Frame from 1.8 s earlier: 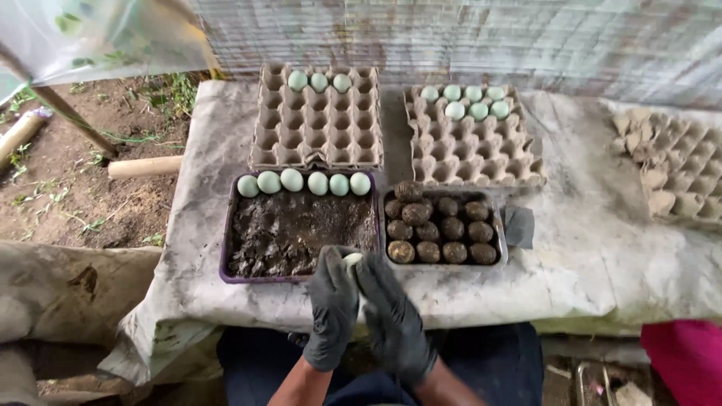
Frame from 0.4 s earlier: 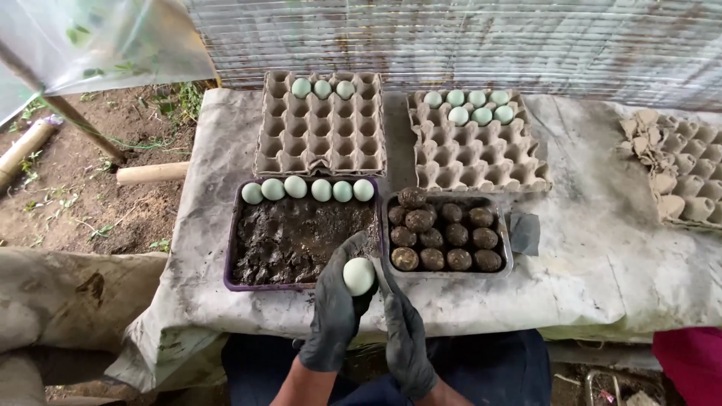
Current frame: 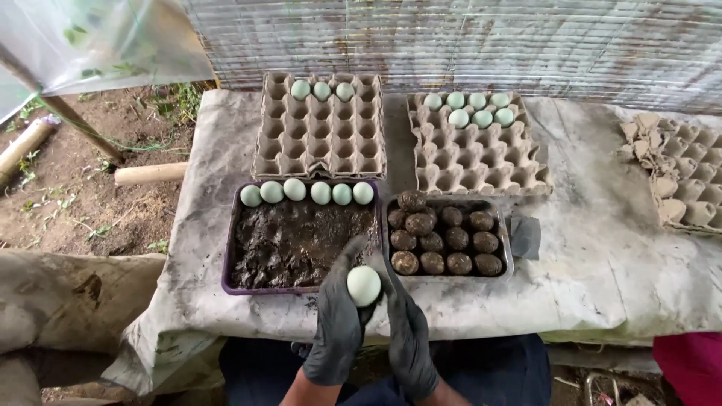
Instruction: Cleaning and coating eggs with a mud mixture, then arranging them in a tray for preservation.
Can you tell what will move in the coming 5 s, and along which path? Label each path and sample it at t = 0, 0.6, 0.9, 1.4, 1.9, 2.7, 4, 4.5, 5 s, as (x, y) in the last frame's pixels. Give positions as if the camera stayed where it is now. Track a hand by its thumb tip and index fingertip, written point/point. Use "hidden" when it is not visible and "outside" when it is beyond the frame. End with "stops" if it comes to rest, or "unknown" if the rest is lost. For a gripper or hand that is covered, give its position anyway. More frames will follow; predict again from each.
pale green egg: (363, 285) (360, 279) (358, 275) (381, 275) (378, 291) (371, 289) hidden (359, 271) (370, 273)
gray sandpaper piece: (380, 268) (357, 252) (393, 263) (375, 254) (374, 264) (366, 264) hidden (362, 260) (372, 279)
left hand: (343, 263)/(359, 239) (350, 261)/(370, 242) (351, 253)/(357, 255) (368, 258)/(381, 256) (363, 261)/(382, 274) (355, 278)/(373, 277) (349, 267)/(359, 256) (341, 253)/(359, 254) (350, 257)/(376, 262)
right hand: (389, 293)/(379, 261) (369, 276)/(358, 244) (413, 282)/(400, 282) (390, 296)/(395, 258) (388, 293)/(379, 258) (380, 286)/(363, 252) (377, 311)/(376, 271) (367, 319)/(366, 276) (379, 298)/(378, 259)

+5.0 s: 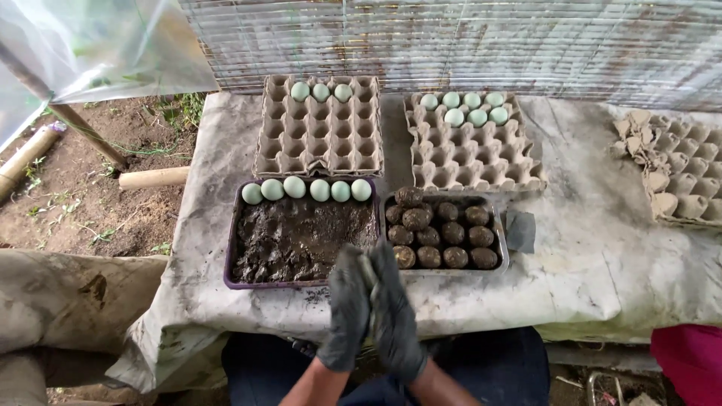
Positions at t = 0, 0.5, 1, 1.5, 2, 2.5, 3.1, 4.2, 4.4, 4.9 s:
pale green egg: (367, 266) (378, 268) (389, 285) (376, 272) (364, 258) (369, 266) (373, 274) (362, 268) (360, 267) (358, 275)
left hand: (348, 252)/(373, 257) (382, 293)/(364, 264) (370, 264)/(378, 257) (347, 267)/(365, 247) (348, 251)/(366, 256) (373, 266)/(378, 246) (355, 266)/(365, 249) (358, 258)/(371, 253) (339, 253)/(343, 243) (341, 252)/(338, 224)
right hand: (375, 289)/(374, 252) (379, 276)/(376, 237) (394, 260)/(386, 228) (382, 280)/(384, 245) (373, 298)/(364, 264) (387, 284)/(387, 248) (383, 277)/(377, 246) (383, 279)/(382, 244) (380, 288)/(378, 247) (374, 298)/(371, 261)

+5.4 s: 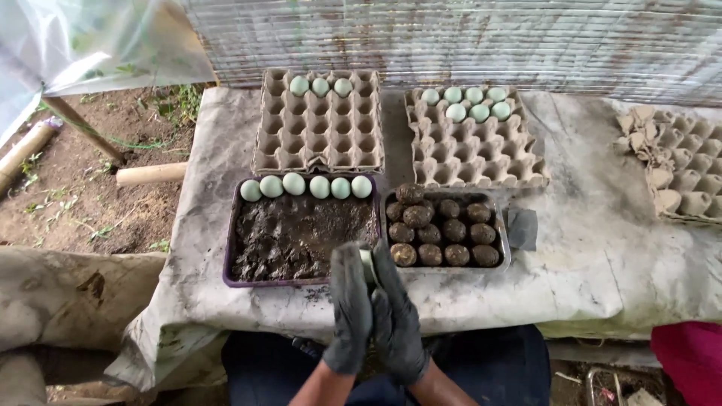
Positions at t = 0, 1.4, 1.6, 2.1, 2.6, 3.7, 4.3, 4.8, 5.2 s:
pale green egg: (367, 264) hidden (368, 265) (350, 269) (392, 284) (377, 284) (264, 229) (247, 201) (249, 206)
gray sandpaper piece: hidden (384, 247) (365, 285) (361, 282) (389, 253) (396, 268) (472, 287) (500, 306) (516, 301)
left hand: (354, 256)/(357, 248) (375, 260)/(381, 265) (349, 254)/(368, 257) (334, 254)/(339, 256) (405, 299)/(389, 265) (387, 297)/(369, 270) (279, 235)/(262, 219) (259, 205)/(241, 190) (253, 203)/(243, 196)
right hand: (382, 295)/(378, 255) (388, 271)/(385, 236) (372, 304)/(372, 266) (369, 303)/(367, 266) (406, 270)/(388, 248) (399, 292)/(388, 277) (474, 298)/(458, 301) (499, 314)/(490, 305) (514, 309)/(503, 301)

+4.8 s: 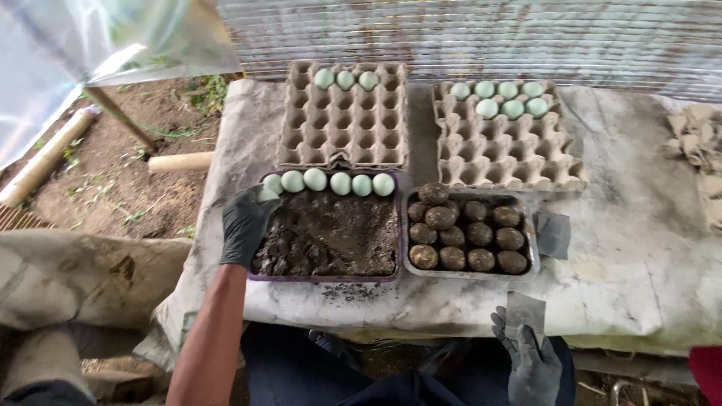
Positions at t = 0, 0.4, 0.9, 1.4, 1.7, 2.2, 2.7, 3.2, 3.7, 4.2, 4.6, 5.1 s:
pale green egg: (487, 108) (487, 108) (487, 108) (487, 108) (487, 108) (487, 108) (488, 111) (483, 115) (404, 276) (388, 275) (380, 268) hidden
gray sandpaper piece: (525, 316) (543, 312) (611, 278) (590, 274) (578, 273) (566, 274) (561, 273) (566, 272) (547, 276) (388, 294) (382, 282) (375, 267)
left hand: (280, 200)/(262, 185) (274, 198)/(264, 191) (270, 198)/(263, 194) (299, 161)/(285, 150) (429, 130)/(422, 124) (479, 123)/(487, 97) (482, 117)/(486, 96) (471, 100)/(474, 108) (405, 249)/(415, 261) (385, 283)/(384, 261) (372, 276)/(374, 254) (370, 280)/(374, 273)
right hand: (523, 324)/(515, 313) (541, 319)/(528, 310) (604, 283)/(603, 274) (588, 285)/(588, 279) (577, 286)/(577, 281) (566, 288)/(572, 283) (560, 292)/(571, 284) (561, 283)/(573, 273) (552, 286)/(560, 287) (386, 322)/(396, 277) (385, 312)/(384, 275) (391, 294)/(386, 259)

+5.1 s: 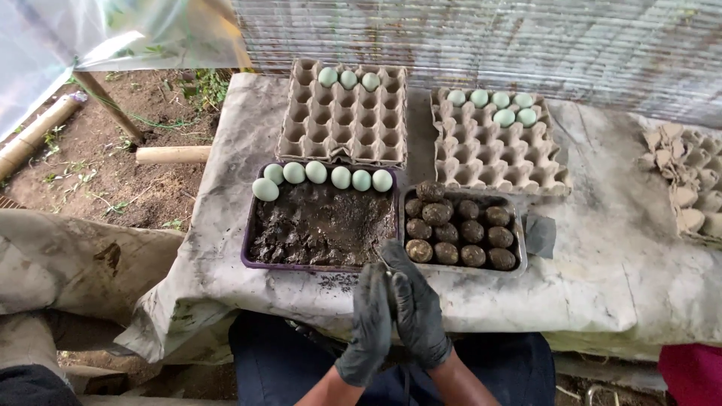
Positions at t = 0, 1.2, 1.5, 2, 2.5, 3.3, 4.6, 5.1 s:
pale green egg: hidden hidden hidden (398, 276) (394, 277) (395, 284) (382, 262) (384, 264)
gray sandpaper piece: (381, 258) hidden hidden hidden hidden (392, 249) (380, 250) (397, 275)
left hand: (372, 274)/(375, 268) (372, 260)/(387, 259) (375, 278)/(373, 273) (382, 289)/(381, 263) (370, 268)/(389, 269) (373, 277)/(374, 264) (365, 256)/(372, 262) (382, 260)/(394, 265)
right hand: (396, 284)/(391, 251) (395, 279)/(387, 246) (398, 280)/(388, 247) (405, 274)/(393, 241) (401, 279)/(393, 246) (402, 269)/(386, 239) (380, 312)/(379, 272) (398, 289)/(396, 252)

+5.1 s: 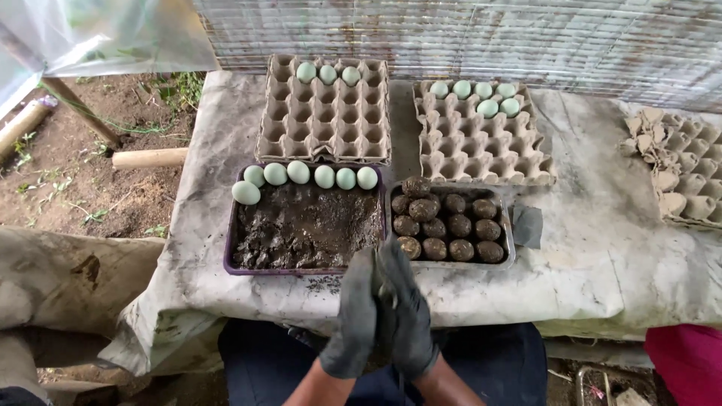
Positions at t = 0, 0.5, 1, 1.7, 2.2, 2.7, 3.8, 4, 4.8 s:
pale green egg: (369, 266) (371, 268) (360, 272) (363, 282) (364, 290) hidden (356, 263) hidden hidden
gray sandpaper piece: (382, 276) (355, 254) hidden hidden hidden hidden (356, 310) hidden hidden
left hand: (368, 260)/(381, 264) (352, 277)/(355, 253) (343, 249)/(357, 231) (351, 257)/(343, 222) (351, 260)/(360, 230) (360, 265)/(342, 226) (335, 251)/(344, 231) (342, 256)/(351, 238) (344, 255)/(355, 238)
right hand: (384, 291)/(381, 252) (377, 280)/(367, 243) (376, 291)/(371, 251) (373, 291)/(363, 254) (379, 308)/(375, 262) (375, 292)/(366, 254) (365, 307)/(356, 273) (371, 280)/(361, 242) (370, 292)/(358, 255)

